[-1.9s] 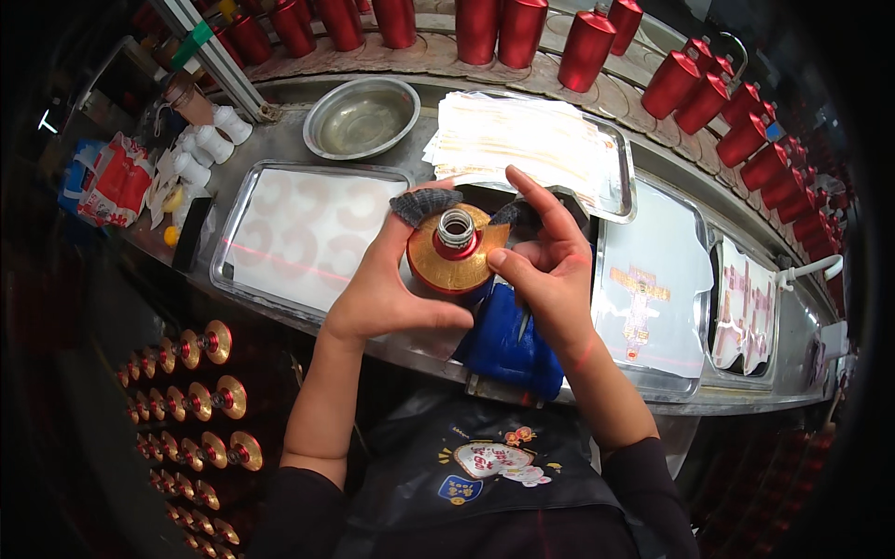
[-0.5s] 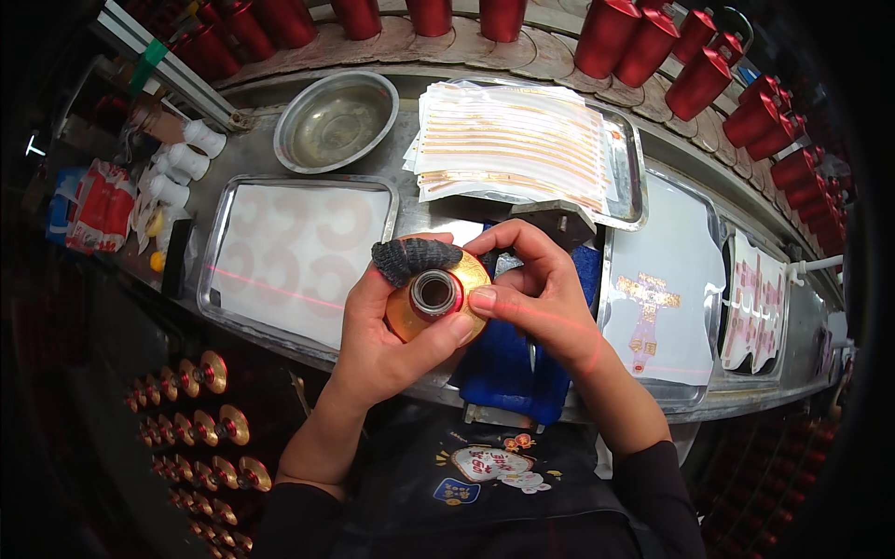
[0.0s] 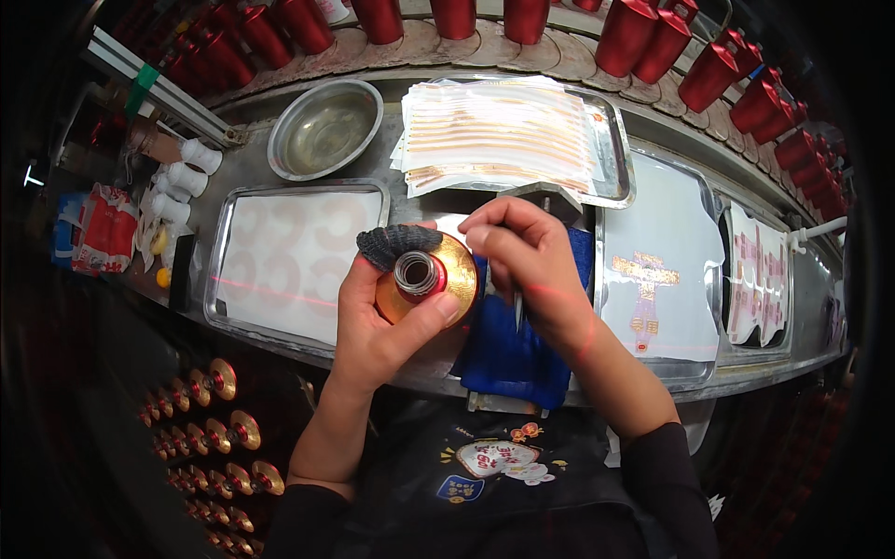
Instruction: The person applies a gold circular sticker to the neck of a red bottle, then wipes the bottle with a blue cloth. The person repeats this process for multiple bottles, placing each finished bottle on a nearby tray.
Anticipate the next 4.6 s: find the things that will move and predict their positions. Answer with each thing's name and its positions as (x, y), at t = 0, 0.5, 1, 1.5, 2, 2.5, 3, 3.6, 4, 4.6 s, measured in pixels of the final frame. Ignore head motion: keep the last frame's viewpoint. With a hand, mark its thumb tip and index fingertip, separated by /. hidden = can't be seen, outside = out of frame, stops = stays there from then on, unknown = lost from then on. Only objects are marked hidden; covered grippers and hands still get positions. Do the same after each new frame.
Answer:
red bottle with gold shoulder: (427, 284) (428, 282) (429, 282) (442, 277) (444, 274) (449, 276) (445, 287) (444, 283) (437, 282) (426, 297)
dark blue scraper: (516, 296) (509, 247) (533, 233) (461, 308) (444, 317) (468, 307) (457, 325) (455, 324) (445, 334) (485, 244)
left hand: (448, 301)/(422, 227) (436, 314)/(416, 236) (439, 313)/(416, 229) (464, 323)/(419, 240) (492, 305)/(415, 254) (480, 331)/(439, 224) (484, 318)/(408, 248) (478, 327)/(415, 246) (483, 313)/(404, 257) (434, 370)/(419, 240)
right hand: (471, 241)/(465, 229) (487, 254)/(495, 223) (511, 237)/(521, 214) (478, 338)/(454, 324) (473, 335)/(439, 333) (486, 319)/(464, 318) (477, 340)/(453, 334) (470, 338)/(453, 330) (461, 362)/(440, 354) (457, 248)/(466, 223)

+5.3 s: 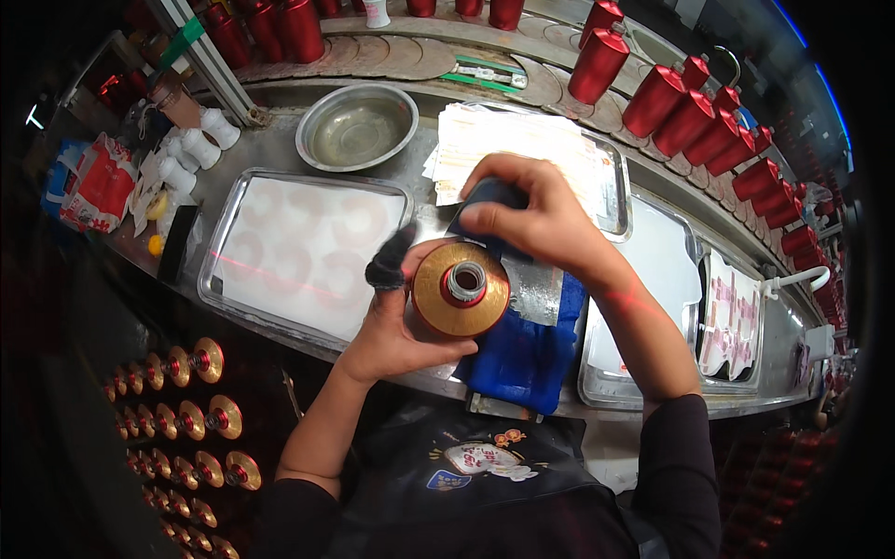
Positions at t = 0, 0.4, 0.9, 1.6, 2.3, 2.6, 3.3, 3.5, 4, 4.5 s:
red bottle with gold shoulder: (459, 291) (461, 286) (530, 323) (542, 319) stops
dark blue scraper: (487, 210) (481, 362) (585, 355) (581, 352) (605, 347) (613, 290) (603, 375) (599, 396) (588, 441) (586, 453)
thin gold strip decal: hidden hidden hidden hidden hidden (597, 204) (526, 392) (525, 387) (541, 395) (535, 398)
left hand: (472, 349)/(452, 248) (487, 330)/(434, 249) (552, 321)/(499, 245) (575, 320)/(515, 277) (423, 153)/(401, 150) (600, 216)/(602, 184) (491, 387)/(479, 362) (494, 388)/(486, 325) (520, 395)/(495, 311) (500, 388)/(485, 306)
right hand: (471, 223)/(472, 204) (482, 375)/(469, 372) (561, 365)/(561, 330) (556, 350)/(560, 309) (595, 334)/(603, 293) (607, 247)/(601, 189) (559, 395)/(563, 403) (560, 394)/(565, 400) (580, 397)/(582, 404) (579, 405)/(580, 412)

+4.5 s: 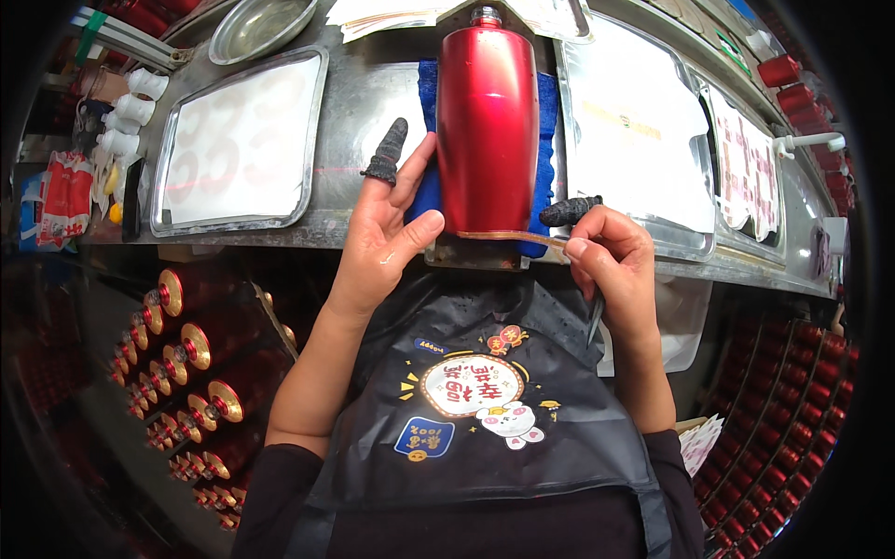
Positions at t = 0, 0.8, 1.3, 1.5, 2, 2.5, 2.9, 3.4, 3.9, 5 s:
dark blue scraper: (596, 310) (595, 310) (594, 311) (593, 312) (579, 304) (572, 299) (568, 292) (568, 302) stops
thin gold strip decal: (509, 236) (515, 236) (512, 238) (509, 237) (506, 235) (500, 230) (506, 227) (490, 229) (502, 231) (492, 230)
left hand: (451, 222)/(412, 127) (468, 223)/(416, 131) (466, 224)/(417, 132) (443, 208)/(405, 132) (462, 223)/(417, 138) (459, 265)/(443, 232) (471, 263)/(465, 246) (490, 238)/(460, 160) (465, 268)/(459, 232) (478, 254)/(487, 236)
right hand: (572, 240)/(575, 251) (576, 237)/(578, 251) (573, 241)/(577, 253) (573, 239)/(577, 250) (560, 232)/(565, 244) (554, 229)/(559, 240) (546, 224)/(551, 231) (538, 233)/(546, 240) (551, 233)/(556, 242) (536, 235)/(545, 240)

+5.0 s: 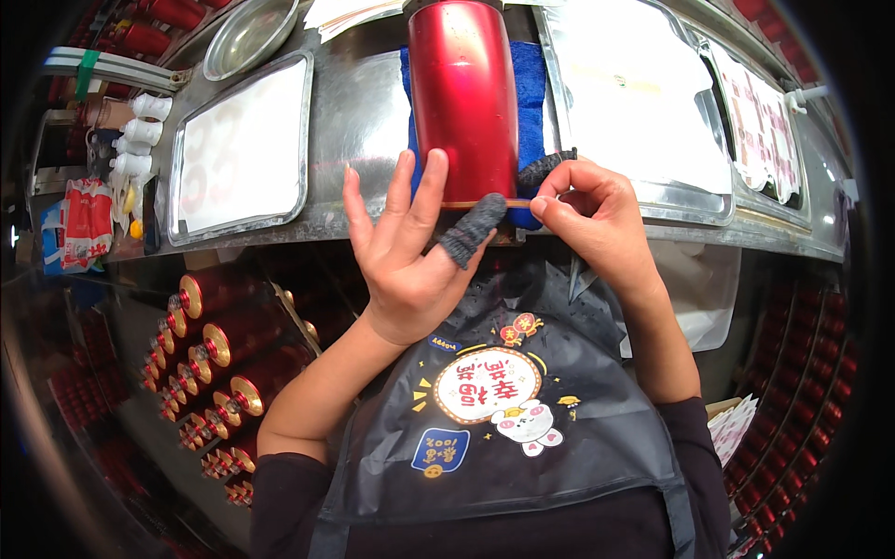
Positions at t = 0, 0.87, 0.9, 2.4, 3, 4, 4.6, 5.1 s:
thin gold strip decal: (484, 204) (487, 205) (490, 205) (509, 205) (486, 211) (474, 209) (508, 202) (490, 203)
left hand: (474, 231)/(478, 209) (459, 233)/(464, 203) (460, 231)/(468, 201) (471, 204)/(491, 170) (448, 240)/(430, 206) (467, 219)/(436, 166) (472, 244)/(473, 213) (474, 215)/(457, 160)
right hand: (531, 204)/(542, 209) (532, 204)/(543, 211) (531, 203)/(542, 211) (529, 205)/(534, 208) (546, 210)/(554, 214) (522, 213)/(530, 214) (555, 195)/(561, 201) (533, 201)/(539, 205)

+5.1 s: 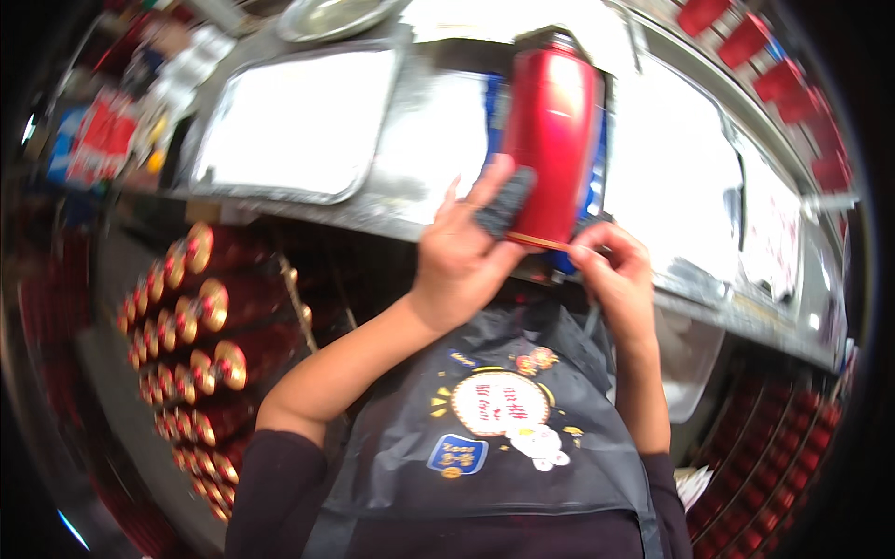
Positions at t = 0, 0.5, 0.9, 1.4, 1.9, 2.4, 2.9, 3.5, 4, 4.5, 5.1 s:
red bottle with gold shoulder: (547, 143) (537, 141) (534, 143) (522, 142) (517, 144) (519, 139) (509, 133) (520, 121) (528, 139) (524, 139) (523, 149)
dark blue scraper: (592, 316) (538, 321) (541, 322) hidden hidden hidden (523, 308) (550, 301) (555, 298) (643, 265) (701, 240)
thin gold strip decal: (538, 242) (533, 244) (525, 247) (525, 248) (499, 247) (490, 238) (484, 226) (500, 230) (512, 232) (512, 234) (516, 249)
left hand: (520, 248)/(523, 194) (505, 234)/(499, 190) (515, 236)/(509, 202) (479, 230)/(480, 191) (477, 233)/(464, 181) (481, 281)/(475, 234) (489, 259)/(484, 245) (515, 224)/(548, 184) (494, 223)/(493, 177) (497, 218)/(501, 149) (509, 239)/(491, 171)
right hand: (575, 249)/(578, 254) (526, 244)/(571, 240) (543, 243)/(567, 239) (515, 244)/(570, 220) (534, 246)/(563, 224) (524, 236)/(558, 216) (537, 243)/(539, 215) (539, 283)/(545, 252) (543, 293)/(545, 260) (488, 299)/(488, 274) (685, 199)/(713, 192)

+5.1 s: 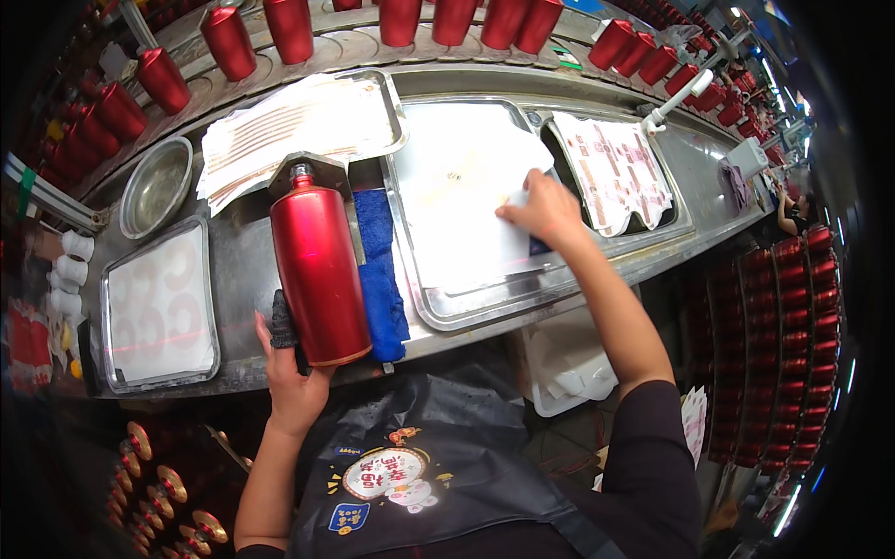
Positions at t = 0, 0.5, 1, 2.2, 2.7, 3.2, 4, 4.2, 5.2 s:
dark blue scraper: (541, 238) (563, 191) (538, 216) hidden (388, 304) (401, 305) hidden hidden hidden
gold lettered label decal: (470, 177) (518, 159) (488, 164) (346, 269) (354, 274) (353, 271) (340, 269) stops
left hand: (340, 350)/(301, 305) (362, 359)/(330, 317) (367, 357)/(315, 304) (332, 347)/(298, 266) (346, 350)/(324, 278) (348, 346)/(336, 284) (336, 334)/(301, 257) (320, 335)/(282, 253) (335, 340)/(303, 260)
right hand: (506, 213)/(533, 188) (545, 153)/(562, 164) (507, 150)/(510, 145) (363, 347)/(333, 265) (360, 338)/(331, 244) (367, 341)/(345, 243) (360, 340)/(339, 253) (361, 334)/(349, 244) (366, 339)/(336, 248)

